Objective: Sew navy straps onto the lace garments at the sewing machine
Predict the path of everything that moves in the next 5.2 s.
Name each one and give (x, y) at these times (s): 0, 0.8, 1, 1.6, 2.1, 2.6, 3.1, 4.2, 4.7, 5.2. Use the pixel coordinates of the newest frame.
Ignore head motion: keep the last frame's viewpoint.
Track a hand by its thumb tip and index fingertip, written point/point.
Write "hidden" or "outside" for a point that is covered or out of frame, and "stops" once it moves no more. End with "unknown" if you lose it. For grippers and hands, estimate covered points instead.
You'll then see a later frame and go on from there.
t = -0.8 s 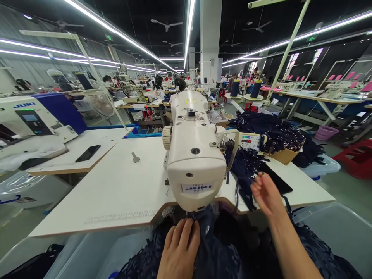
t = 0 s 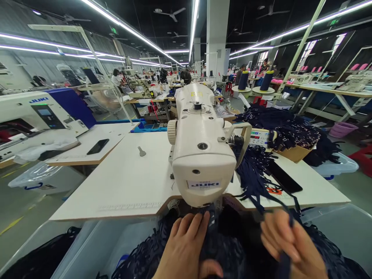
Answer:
navy lace garment: (220, 248) (218, 244) (223, 244) (222, 249) (223, 247) (224, 244) (224, 240) (224, 235) (221, 233) (223, 237)
navy strap: (286, 244) (229, 195) (225, 199) (220, 205) (218, 207) hidden hidden hidden hidden hidden
left hand: (218, 258)/(209, 214) (200, 237)/(207, 227) (206, 239)/(212, 225) (204, 247)/(214, 227) (206, 242)/(214, 226) (212, 243)/(215, 223) (215, 234)/(213, 214) (217, 228)/(212, 213) (216, 232)/(209, 214) (217, 231)/(212, 214)
right hand: (287, 216)/(278, 235) (221, 196)/(223, 196) (216, 201)/(216, 201) (212, 206)/(214, 206) (212, 205)/(214, 207) (212, 202)/(212, 203) (211, 199)/(207, 200) (207, 198)/(208, 198) (204, 198)/(201, 191) (209, 197)/(204, 193)

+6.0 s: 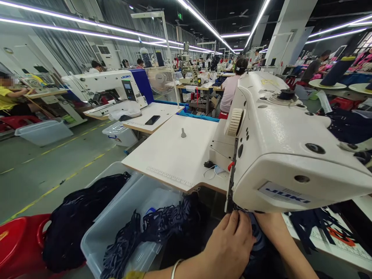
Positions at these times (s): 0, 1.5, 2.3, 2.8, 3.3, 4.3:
navy lace garment: (260, 248) (212, 221) (246, 268) (245, 275) outside (251, 267)
navy strap: hidden (263, 209) (249, 242) (245, 248) (254, 255) (256, 239)
left hand: (256, 237)/(250, 217) (169, 195)/(167, 195) (245, 247)/(254, 246) (239, 243)/(244, 248) (242, 261)/(253, 264) (250, 254)/(245, 249)
right hand: (246, 197)/(241, 198) (284, 205)/(274, 204) (254, 246)/(248, 239) (251, 252)/(245, 257) (255, 243)/(252, 251) (272, 265)/(256, 251)

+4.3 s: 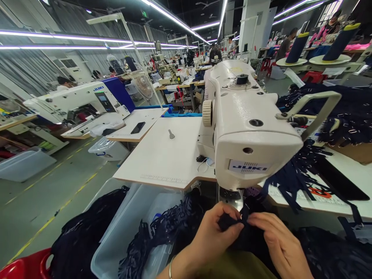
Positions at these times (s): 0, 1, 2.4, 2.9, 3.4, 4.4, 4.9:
navy lace garment: (244, 239) (245, 239) (241, 232) (247, 229) (248, 229) (245, 239) (248, 242)
navy strap: (245, 214) (276, 243) (242, 195) hidden hidden (257, 211) (266, 225)
left hand: (242, 228)/(236, 225) (246, 234)/(244, 233) (232, 221)/(240, 211) (236, 216)/(239, 205) (238, 217)/(237, 201) (239, 219)/(241, 212) (239, 222)/(243, 220)
right hand: (261, 232)/(248, 225) (255, 234)/(252, 238) (235, 195)/(237, 188) (239, 186)/(236, 187) (240, 184)/(233, 181) (247, 219)/(245, 220) (251, 223)/(245, 221)

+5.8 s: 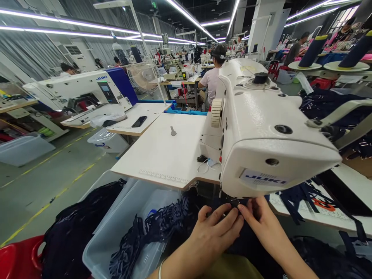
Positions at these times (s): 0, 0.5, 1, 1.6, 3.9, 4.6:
navy lace garment: (247, 243) (250, 240) (251, 240) (251, 240) (253, 231) (251, 242)
left hand: (235, 230)/(243, 220) (240, 222)/(239, 207) (240, 222)/(238, 203) (240, 222)/(238, 204) (233, 250)/(232, 229) (241, 241)/(241, 228)
right hand: (241, 204)/(243, 202) (242, 189)/(237, 190) (237, 183)/(234, 185) (240, 183)/(231, 179) (266, 218)/(262, 225) (255, 212)/(249, 218)

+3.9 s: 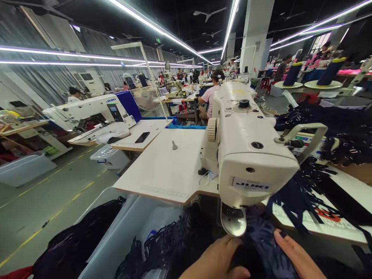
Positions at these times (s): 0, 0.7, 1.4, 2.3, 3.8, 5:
navy lace garment: (259, 246) (257, 259) (238, 262) (249, 251) (249, 247) (250, 247)
left hand: (240, 271)/(238, 246) (248, 259)/(247, 244) (242, 247)/(235, 239) (232, 227)/(238, 214) (233, 224)/(237, 212) (242, 238)/(240, 215)
right hand: (270, 231)/(268, 240) (258, 224)/(253, 232) (239, 239)/(234, 238) (243, 203)/(243, 210) (243, 203)/(239, 206) (244, 204)/(243, 203)

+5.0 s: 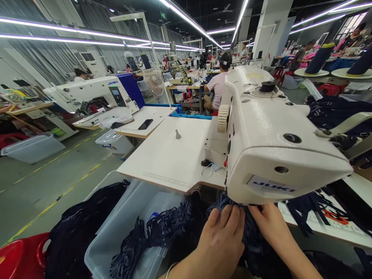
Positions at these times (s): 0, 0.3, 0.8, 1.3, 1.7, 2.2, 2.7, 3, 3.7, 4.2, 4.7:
navy lace garment: (251, 242) (252, 241) (249, 236) (248, 238) (266, 252) (245, 248) (251, 254) (243, 251) (247, 253) (234, 251) (237, 252)
navy strap: hidden hidden hidden hidden hidden (281, 192) (284, 200) (265, 203) outside (258, 206) (249, 207)
left hand: (245, 233)/(244, 211) (246, 234)/(245, 210) (243, 232)/(242, 208) (246, 235)/(246, 209) (269, 265)/(258, 225) (240, 216)/(241, 217) (250, 229)/(246, 215) (246, 228)/(252, 222) (246, 229)/(251, 219) (238, 229)/(245, 220) (242, 233)/(248, 224)
right hand: (248, 199)/(246, 197) (249, 200)/(247, 200) (250, 199)/(246, 191) (243, 213)/(233, 215) (271, 231)/(265, 233) (294, 187)/(293, 188) (295, 190)/(294, 197) (268, 202)/(264, 203) outside (254, 206)/(258, 212) (248, 204)/(255, 212)

